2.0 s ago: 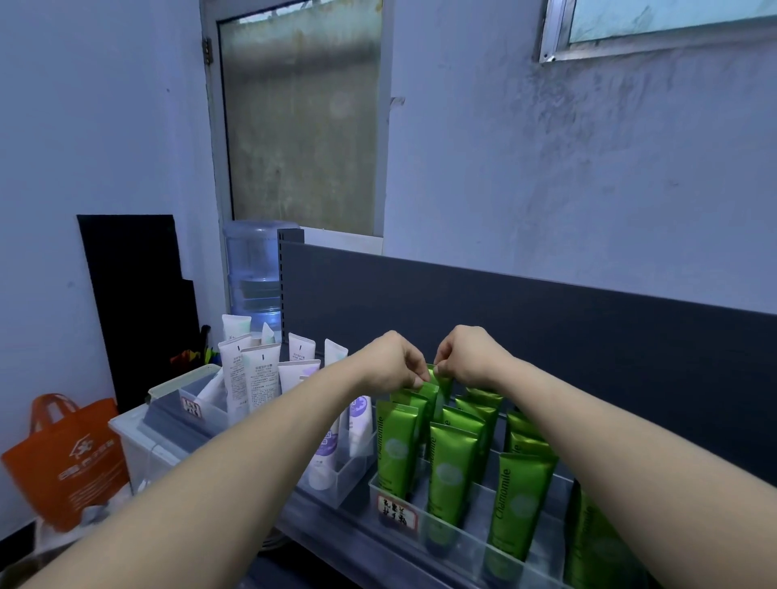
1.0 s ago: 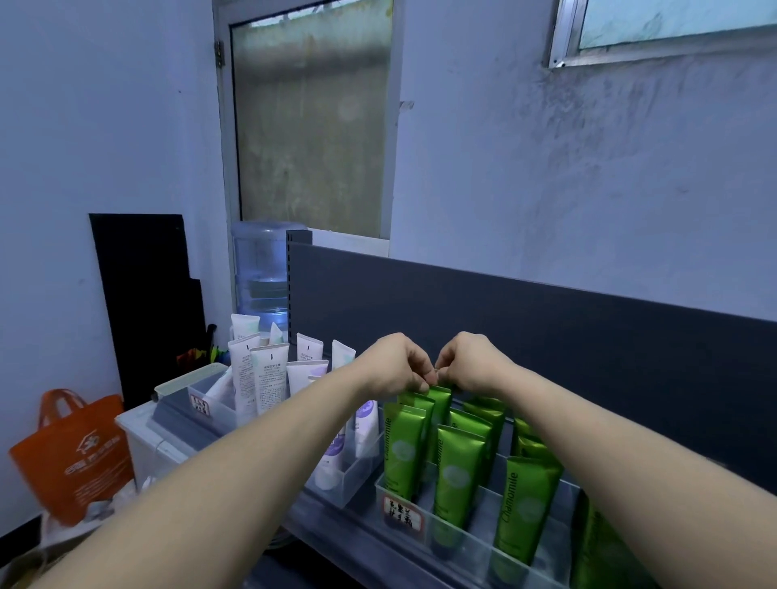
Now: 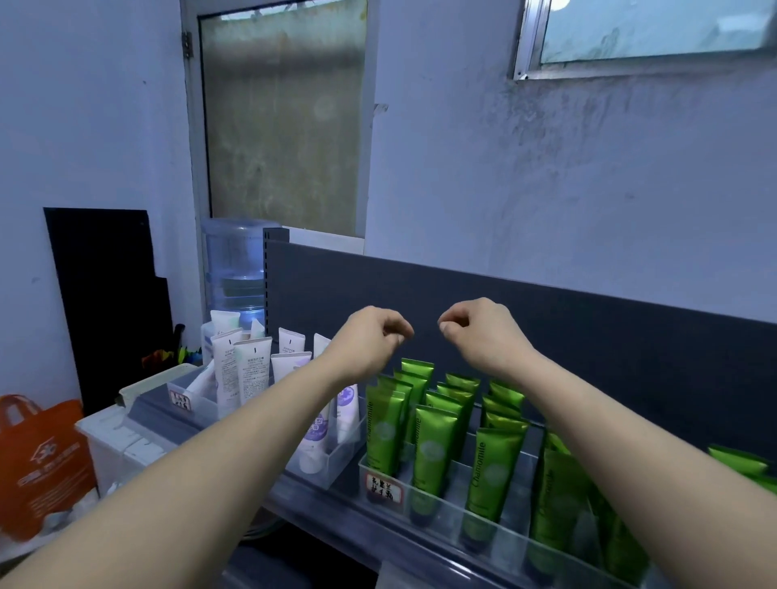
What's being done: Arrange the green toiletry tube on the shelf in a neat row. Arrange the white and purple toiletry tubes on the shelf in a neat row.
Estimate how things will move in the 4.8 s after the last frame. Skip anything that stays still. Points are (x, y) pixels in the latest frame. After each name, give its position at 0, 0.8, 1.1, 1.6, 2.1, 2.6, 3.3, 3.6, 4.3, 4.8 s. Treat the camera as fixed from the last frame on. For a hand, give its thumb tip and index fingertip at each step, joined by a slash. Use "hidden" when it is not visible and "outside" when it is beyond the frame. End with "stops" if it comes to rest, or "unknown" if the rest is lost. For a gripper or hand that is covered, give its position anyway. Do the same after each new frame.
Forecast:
white tube with purple label: (314, 437) (314, 437) (314, 437) (314, 437) (314, 437) (314, 437) (313, 419) stops
white tube with purple label: (289, 368) (289, 368) (289, 368) (289, 368) (289, 368) (289, 368) (260, 395) (250, 392) (263, 397) (261, 398)
white tube with purple label: (347, 409) (347, 409) (347, 409) (347, 409) (347, 409) (347, 409) (347, 409) (347, 409) (350, 381) (352, 360)
left hand: (398, 332)/(414, 332) (365, 397)/(388, 379) (248, 484)/(279, 453) (153, 389)/(181, 380) (195, 368)/(222, 368) (255, 345)/(277, 344) (281, 362)/(274, 360) (285, 352)/(293, 348) (314, 366)/(314, 371) (312, 367)/(305, 370)
right hand: (447, 318)/(437, 324) (449, 423)/(449, 372) (398, 476)/(392, 424) (266, 411)/(285, 386) (282, 392)/(300, 384) (308, 365)/(321, 352) (306, 369)/(311, 374) (328, 337)/(336, 337) (351, 353)/(340, 352) (369, 357)/(356, 356)

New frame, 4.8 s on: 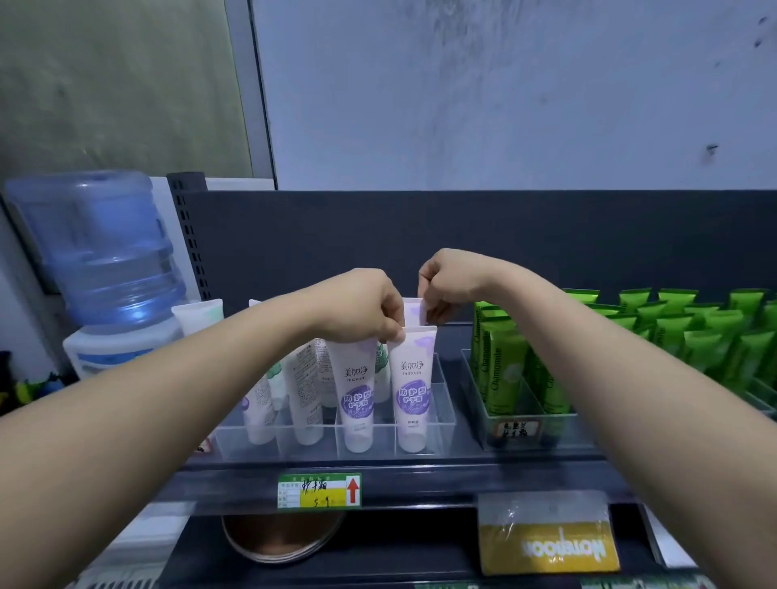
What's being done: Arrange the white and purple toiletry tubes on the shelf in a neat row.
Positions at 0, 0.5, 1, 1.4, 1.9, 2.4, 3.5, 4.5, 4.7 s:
white tube with purple label: (412, 313) (408, 321) (390, 366) stops
white tube with green label: (382, 367) (382, 367) (379, 352) (380, 328) (369, 320) stops
white tube with purple label: (328, 376) (328, 376) (328, 376) (328, 376) (328, 376) (323, 319) (305, 321) (314, 319) (314, 319)
white tube with purple label: (257, 408) (257, 408) (257, 408) (257, 408) (257, 408) (257, 408) (257, 408) (232, 393) (231, 397)
white tube with green label: (277, 379) (277, 379) (277, 379) (277, 379) (277, 379) (277, 379) (277, 379) (268, 359) (268, 358)
left hand: (405, 334)/(399, 340) (386, 309)/(390, 314) (353, 341)/(355, 341) (358, 342)/(360, 342) (307, 293)/(319, 304) (303, 333)/(304, 333) (278, 344)/(280, 345) (224, 333)/(233, 329) (229, 326)/(259, 317)
right hand: (436, 304)/(428, 306) (418, 324)/(415, 318) (363, 315)/(376, 303) (364, 318)/(361, 318) (346, 293)/(352, 301) (322, 309)/(322, 306) (308, 319)/(295, 320) (263, 309)/(270, 310) (268, 308)/(271, 316)

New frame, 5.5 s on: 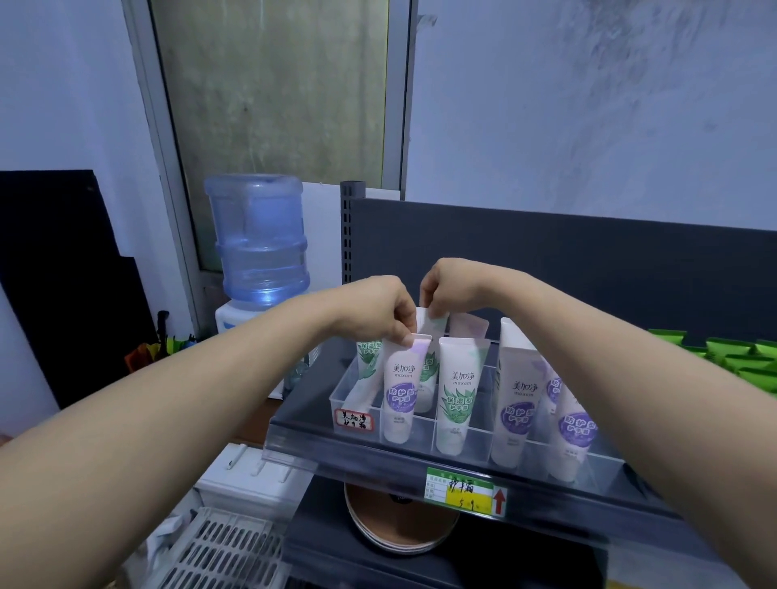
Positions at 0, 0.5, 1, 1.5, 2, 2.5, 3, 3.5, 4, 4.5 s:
white tube with green label: (430, 358) (426, 329) (424, 319) (431, 325) (415, 323) stops
white tube with green label: (367, 389) (367, 389) (367, 389) (371, 382) (374, 377) (356, 362) (354, 369) (349, 373) stops
white tube with green label: (369, 355) (369, 355) (369, 355) (369, 355) (369, 355) (369, 355) (370, 311) (370, 316) (362, 319) (362, 319)
left hand: (413, 338)/(413, 339) (381, 317)/(395, 321) (386, 322)/(409, 313) (388, 340)/(407, 319) (383, 350)/(387, 333) (353, 344)/(346, 335) (350, 348)/(347, 343) (352, 342)/(359, 337) (371, 282)/(378, 284) (429, 283)/(436, 283)
right hand: (432, 312)/(425, 315) (412, 307)/(415, 314) (424, 298)/(420, 307) (427, 310)/(419, 308) (410, 311)/(407, 309) (369, 290)/(375, 281) (360, 302)/(367, 301) (362, 311)/(367, 311) (381, 266)/(384, 270) (487, 286)/(484, 285)

